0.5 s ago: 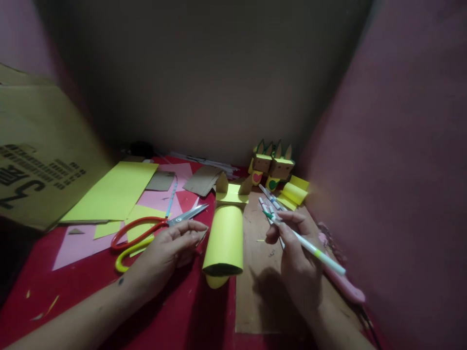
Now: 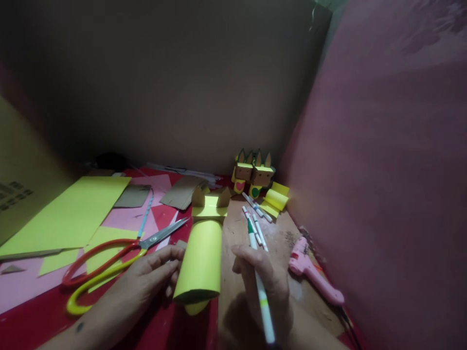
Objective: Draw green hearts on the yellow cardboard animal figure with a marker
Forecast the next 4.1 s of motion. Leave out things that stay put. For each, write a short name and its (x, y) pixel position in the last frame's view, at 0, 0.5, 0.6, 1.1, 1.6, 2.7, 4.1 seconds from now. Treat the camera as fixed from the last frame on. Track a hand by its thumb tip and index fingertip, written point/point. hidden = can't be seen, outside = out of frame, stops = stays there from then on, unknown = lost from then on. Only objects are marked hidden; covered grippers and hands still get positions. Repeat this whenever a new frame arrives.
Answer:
white marker with green tip: (259, 280) (257, 269) (259, 257) (245, 243) (240, 243) (269, 253) (261, 235)
left hand: (192, 268)/(190, 263) (189, 259)/(187, 249) (187, 253)/(185, 249) (203, 228)/(223, 231) (197, 235)/(220, 235) (200, 237)/(220, 246) unknown
right hand: (242, 262)/(231, 255) (236, 254)/(235, 242) (240, 242)/(238, 232) (227, 227)/(226, 228) (223, 232)/(221, 230) (227, 242)/(230, 246) (227, 230)/(220, 239)

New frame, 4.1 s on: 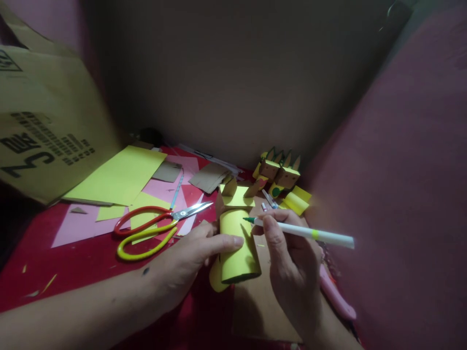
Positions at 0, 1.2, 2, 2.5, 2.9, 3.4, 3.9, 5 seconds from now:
white marker with green tip: (300, 230) (290, 225) (282, 223) (279, 225) (282, 225) (295, 235) (307, 240) (297, 224)
right hand: (265, 218)/(256, 225) (256, 216)/(250, 224) (250, 215)/(243, 224) (247, 219)/(240, 226) (249, 219)/(243, 231) (258, 228)/(249, 241) (268, 231)/(254, 246) (270, 212)/(260, 226)

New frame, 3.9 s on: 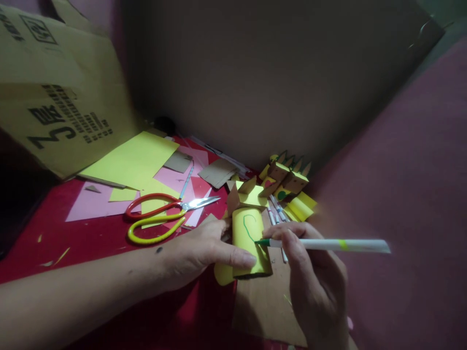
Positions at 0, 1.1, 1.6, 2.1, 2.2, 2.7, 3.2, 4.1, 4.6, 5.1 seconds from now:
white marker with green tip: (325, 244) (313, 227) (308, 224) (309, 226) (309, 226) (317, 236) (339, 244) (328, 254) (324, 253) (337, 260)
left hand: (260, 261)/(266, 239) (264, 256)/(264, 238) (262, 251)/(259, 239) (257, 251)/(262, 230) (256, 252)/(261, 233) (258, 248)/(267, 234) (256, 249)/(263, 238) (258, 253)/(262, 240) (260, 252)/(263, 235) (259, 253)/(261, 235)
right hand: (285, 231)/(269, 244) (287, 212)/(275, 225) (281, 211)/(272, 220) (286, 211)/(274, 222) (288, 211)/(274, 224) (291, 222)/(281, 247) (310, 226)/(296, 249) (293, 243)/(281, 254) (292, 239)/(279, 256) (295, 245)/(282, 258)

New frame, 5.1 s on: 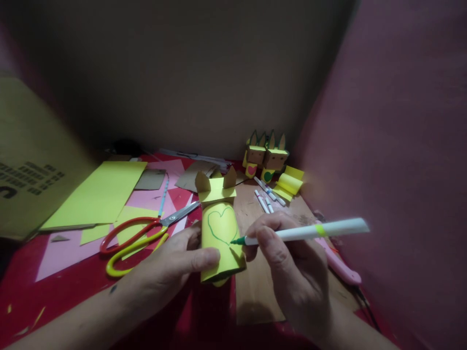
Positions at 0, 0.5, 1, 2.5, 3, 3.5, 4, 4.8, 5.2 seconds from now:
yellow cardboard animal figure: (220, 230) (220, 235) (209, 219) (219, 224) (220, 224) (220, 223) (219, 222) (215, 220) (213, 219)
white marker with green tip: (301, 232) (287, 216) (309, 272) (265, 305) (270, 310) (275, 309) (282, 312) (291, 314) (295, 312)
left hand: (229, 250)/(242, 227) (228, 273)/(238, 222) (223, 263)/(222, 221) (235, 282)/(222, 234) (231, 284)/(224, 226) (232, 280)/(228, 223) (231, 283)/(227, 223) (232, 276)/(222, 225) (231, 272)/(221, 225)
right hand: (255, 232)/(246, 250) (265, 195)/(260, 198) (273, 243)/(262, 237) (231, 267)/(223, 268) (233, 272)/(223, 277) (237, 274)/(228, 280) (240, 275)/(234, 285) (248, 276)/(238, 287) (250, 279)/(240, 289)

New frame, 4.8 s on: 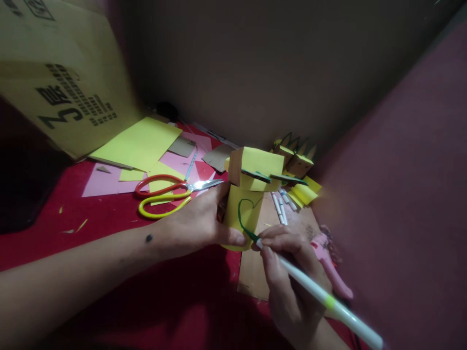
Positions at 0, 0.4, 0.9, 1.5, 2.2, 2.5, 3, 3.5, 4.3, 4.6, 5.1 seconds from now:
white marker with green tip: (309, 286) (312, 286) (312, 290) (309, 288) (320, 290) (317, 287) (314, 286) (311, 287) (317, 291) (317, 289) (324, 295)

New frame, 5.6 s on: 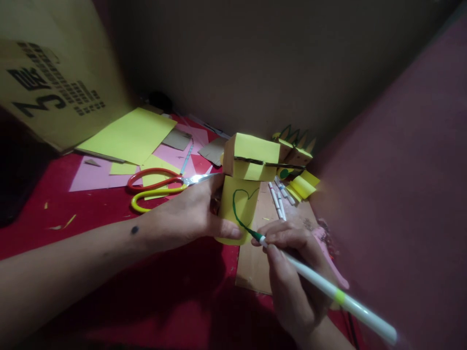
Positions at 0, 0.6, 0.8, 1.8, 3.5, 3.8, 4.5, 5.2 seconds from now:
yellow cardboard animal figure: (242, 187) (244, 188) (244, 187) (246, 190) (249, 196) stops
white marker with green tip: (320, 282) (320, 282) (317, 282) (313, 282) (302, 272) (299, 273) (309, 272) (307, 271)
left hand: (252, 236)/(250, 189) (255, 237)/(249, 194) (254, 238)/(249, 196) (253, 239)/(251, 196) (256, 246)/(251, 204) unknown
right hand: (267, 244)/(268, 249) (269, 247)/(266, 251) (267, 247)/(265, 252) (265, 247)/(264, 250) (260, 238)/(259, 231) (257, 237)/(256, 231) (268, 237)/(267, 230) (268, 236)/(268, 229)

